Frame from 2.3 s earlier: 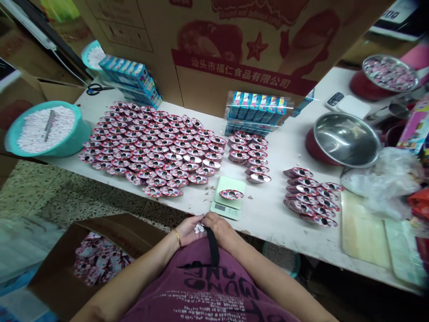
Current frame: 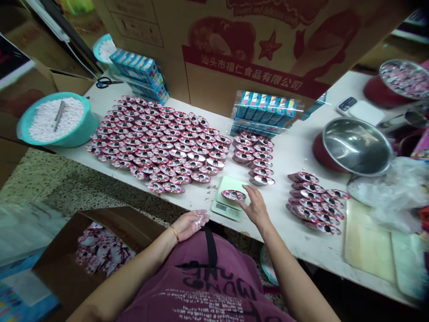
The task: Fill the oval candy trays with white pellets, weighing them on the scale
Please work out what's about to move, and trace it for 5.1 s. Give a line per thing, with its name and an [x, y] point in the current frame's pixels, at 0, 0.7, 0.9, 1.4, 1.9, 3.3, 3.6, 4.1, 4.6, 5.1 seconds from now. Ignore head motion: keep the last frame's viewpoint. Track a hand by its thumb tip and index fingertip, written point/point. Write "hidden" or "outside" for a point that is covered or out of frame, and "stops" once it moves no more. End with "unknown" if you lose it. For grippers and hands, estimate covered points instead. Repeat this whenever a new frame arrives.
oval pink candy tray: [233, 195] [232, 194] [232, 195] [221, 204] [226, 197] [235, 190] stops
handful of white pellets: [200, 220] [198, 220] hidden hidden hidden hidden [207, 225] stops
left hand: [203, 218]/[206, 213] [203, 216]/[206, 211] [210, 208]/[213, 206] [219, 204]/[221, 202] [223, 198]/[225, 193] [210, 216]/[212, 221] [211, 215]/[214, 219] [212, 223]/[216, 220] [216, 233]/[221, 230] [214, 225]/[219, 222]
right hand: [239, 201]/[243, 186] [234, 203]/[234, 187] [234, 199]/[233, 188] [238, 195]/[228, 193] [238, 196]/[234, 194] unknown

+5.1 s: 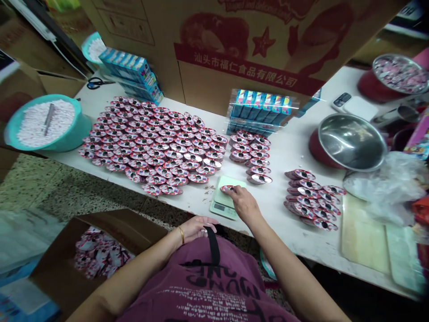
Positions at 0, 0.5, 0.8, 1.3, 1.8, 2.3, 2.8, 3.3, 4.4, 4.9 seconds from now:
oval pink candy tray: [230, 190] [230, 190] [229, 190] [195, 185] stops
oval pink candy tray: [260, 179] [260, 179] [260, 179] [260, 179] [251, 185] [268, 201] stops
pale green digital scale: [227, 199] [227, 199] [227, 199] [227, 199] [227, 199] [227, 199] [227, 199] [227, 199] [227, 199] [261, 204]
handful of white pellets: [204, 230] [208, 220] [199, 218] [186, 200] [198, 214] [204, 218] [203, 225] [209, 212] hidden hidden
left hand: [212, 227]/[218, 224] [211, 213]/[217, 216] [203, 209]/[205, 213] [191, 194]/[192, 193] [201, 209]/[204, 206] [209, 209]/[214, 211] [209, 218]/[210, 220] [214, 205]/[219, 207] unknown
right hand: [236, 197]/[226, 190] [232, 205]/[225, 199] [230, 195]/[228, 184] [230, 190]/[229, 183] [254, 191]/[253, 191] [213, 221]/[209, 216] [210, 229]/[205, 227] [235, 198]/[231, 196] [244, 214]/[244, 202] [278, 222]/[280, 208]

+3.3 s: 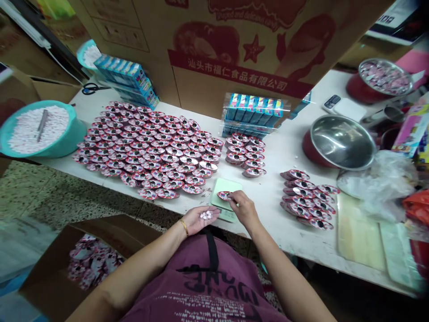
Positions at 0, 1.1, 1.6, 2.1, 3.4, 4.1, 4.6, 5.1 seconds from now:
pale green digital scale: [225, 200] [224, 201] [255, 205] stops
right hand: [231, 200]/[227, 199] [241, 216]/[240, 204] [275, 223]/[276, 209] [248, 236]/[242, 231] [257, 248]/[249, 247] [267, 227]/[260, 222] [257, 246]/[255, 245] [280, 212]/[276, 205]

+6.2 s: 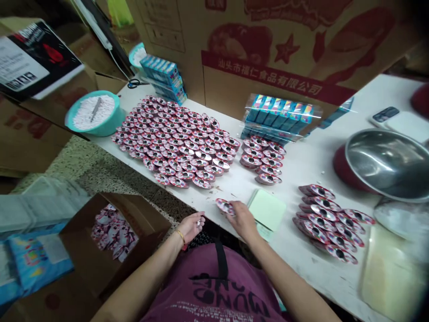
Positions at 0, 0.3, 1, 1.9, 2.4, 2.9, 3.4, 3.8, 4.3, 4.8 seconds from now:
oval pink candy tray: [225, 207] [199, 189] stops
oval pink candy tray: [310, 230] [310, 230] [301, 224] [273, 209] [273, 209] [273, 209] [273, 209] [273, 209] [251, 197] [225, 181]
left hand: [202, 217]/[204, 213] [195, 194]/[194, 192] [226, 215]/[229, 211] [235, 222]/[238, 221] [230, 221]/[234, 221] [236, 227]/[238, 221] [278, 214]/[282, 203] [213, 207]/[214, 204] [189, 214]/[190, 211] [190, 216]/[190, 213]
right hand: [229, 213]/[229, 203] [218, 206]/[216, 195] [307, 232]/[304, 232] [279, 236]/[273, 231] [282, 214]/[276, 210] [283, 218]/[287, 204] [296, 234]/[294, 223] [288, 224]/[295, 208] [256, 203]/[255, 192] [287, 194]/[287, 187]

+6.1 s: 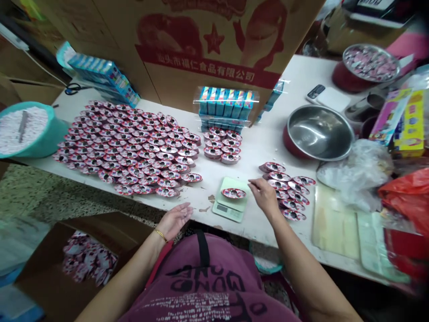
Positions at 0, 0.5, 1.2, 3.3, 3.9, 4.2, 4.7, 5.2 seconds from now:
handful of white pellets: hidden hidden hidden [20, 118] [181, 198] [195, 206] [202, 213] [196, 225]
left hand: [188, 214]/[189, 205] [218, 199]/[219, 198] [189, 197]/[189, 192] [22, 115]/[20, 113] [186, 192]/[187, 192] [200, 200]/[204, 202] [204, 205]/[207, 207] [204, 218]/[206, 221]
right hand: [251, 185]/[249, 182] [266, 210]/[262, 207] [254, 180]/[249, 175] unknown

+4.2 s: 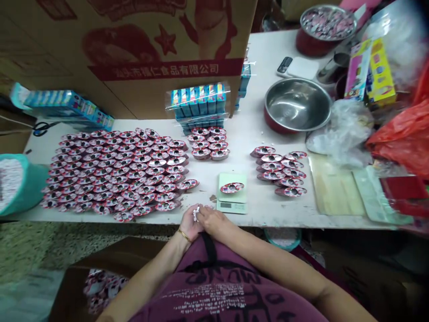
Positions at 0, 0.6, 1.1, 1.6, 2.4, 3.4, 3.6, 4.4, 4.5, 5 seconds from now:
oval pink candy tray: [232, 188] [232, 188] [232, 188] [232, 188] [232, 188] [232, 188] [232, 188] [203, 193] [187, 197] [183, 194]
handful of white pellets: [196, 214] [205, 219] [203, 231] [212, 214] [196, 219] [193, 222] [192, 223] [177, 228] [173, 233] [167, 234]
left hand: [200, 206]/[204, 207] [204, 210]/[208, 211] [209, 222]/[211, 225] [213, 206]/[220, 206] [199, 212]/[204, 208] [197, 216]/[201, 211] [196, 216]/[200, 211] [182, 222]/[184, 218] [179, 221]/[181, 218] [171, 225]/[174, 222]
right hand: [202, 219]/[197, 218] [234, 195]/[229, 191] [210, 234]/[206, 230] [229, 201]/[226, 198] [248, 191]/[247, 188] [242, 198]/[245, 181] [238, 196]/[239, 178] [205, 199]/[200, 191] [193, 200]/[187, 191] [226, 156]/[224, 151]

